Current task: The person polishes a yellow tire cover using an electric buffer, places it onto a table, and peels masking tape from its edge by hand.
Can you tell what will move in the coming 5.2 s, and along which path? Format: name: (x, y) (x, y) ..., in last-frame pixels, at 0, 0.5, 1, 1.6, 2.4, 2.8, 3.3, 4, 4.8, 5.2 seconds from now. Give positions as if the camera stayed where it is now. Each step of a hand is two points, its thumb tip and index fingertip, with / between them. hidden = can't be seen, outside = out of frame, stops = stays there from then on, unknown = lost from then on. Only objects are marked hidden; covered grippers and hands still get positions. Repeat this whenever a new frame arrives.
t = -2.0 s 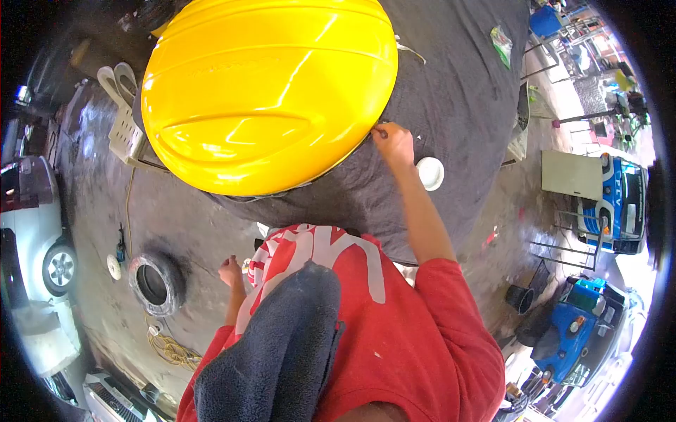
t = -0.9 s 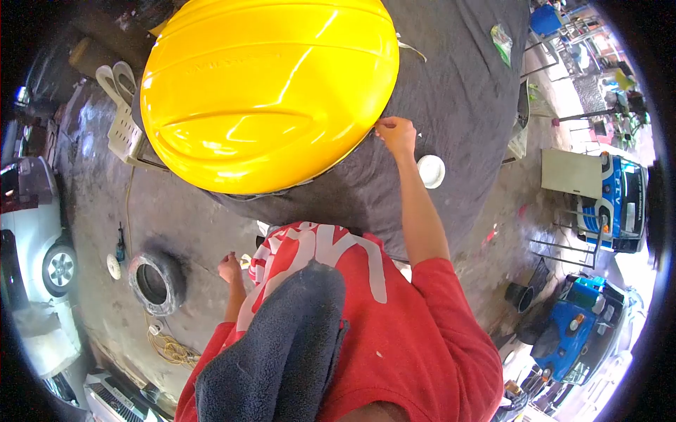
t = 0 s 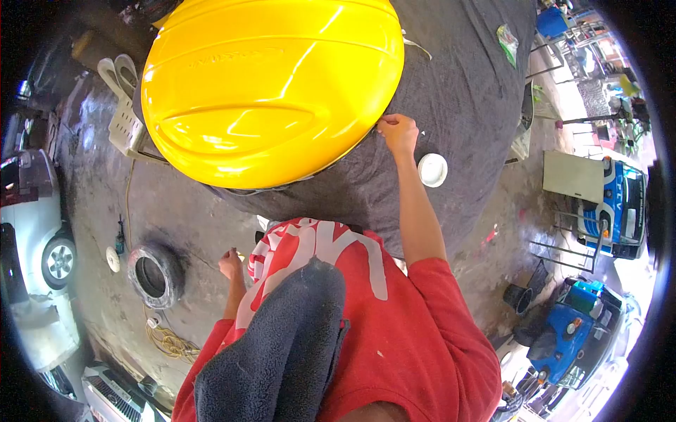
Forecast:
thin strip of masking tape: (381, 120) (381, 123) (381, 122) (381, 119) (390, 117) (398, 128) stops
crumpled wad of masking tape: (241, 255) (243, 259) (243, 258) (239, 256) (241, 263) (238, 253) hidden hidden (190, 258) (169, 214)
left hand: (233, 248)/(232, 251) (233, 248)/(233, 252) (233, 248)/(232, 251) (229, 249)/(228, 253) (232, 253)/(230, 257) (225, 248)/(224, 251) (227, 250)/(225, 253) (236, 256)/(234, 258) (185, 242)/(183, 245) (167, 216)/(167, 218)
right hand: (381, 124)/(384, 121) (382, 124)/(384, 122) (383, 124)/(384, 122) (387, 123)/(387, 119) (397, 118)/(400, 113) (410, 103)/(411, 101) (384, 142)/(383, 122) (378, 159)/(362, 145) (308, 182)/(314, 180) (308, 182)/(313, 181)

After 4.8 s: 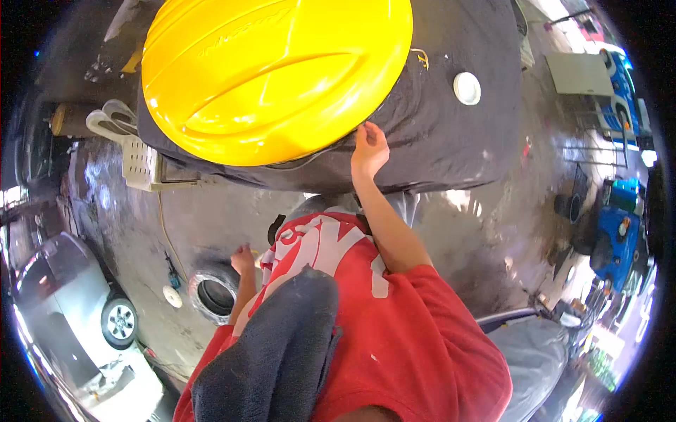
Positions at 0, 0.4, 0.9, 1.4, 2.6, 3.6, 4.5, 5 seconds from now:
crumpled wad of masking tape: (257, 256) (220, 221) (224, 241) (230, 243) (238, 229) (242, 178) (191, 197) (173, 204)
left hand: (247, 242)/(245, 246) (220, 224)/(219, 226) (219, 230)/(218, 233) (223, 233)/(223, 234) (228, 215)/(229, 216) (230, 159)/(235, 162) (219, 273)/(216, 273) (171, 201)/(173, 202)
right hand: (363, 128)/(367, 126) (364, 127)/(368, 125) (364, 129)/(367, 129) (348, 141)/(351, 140) (322, 157)/(326, 153) (317, 153)/(326, 151) (304, 168)/(310, 161) (313, 158)/(316, 157)

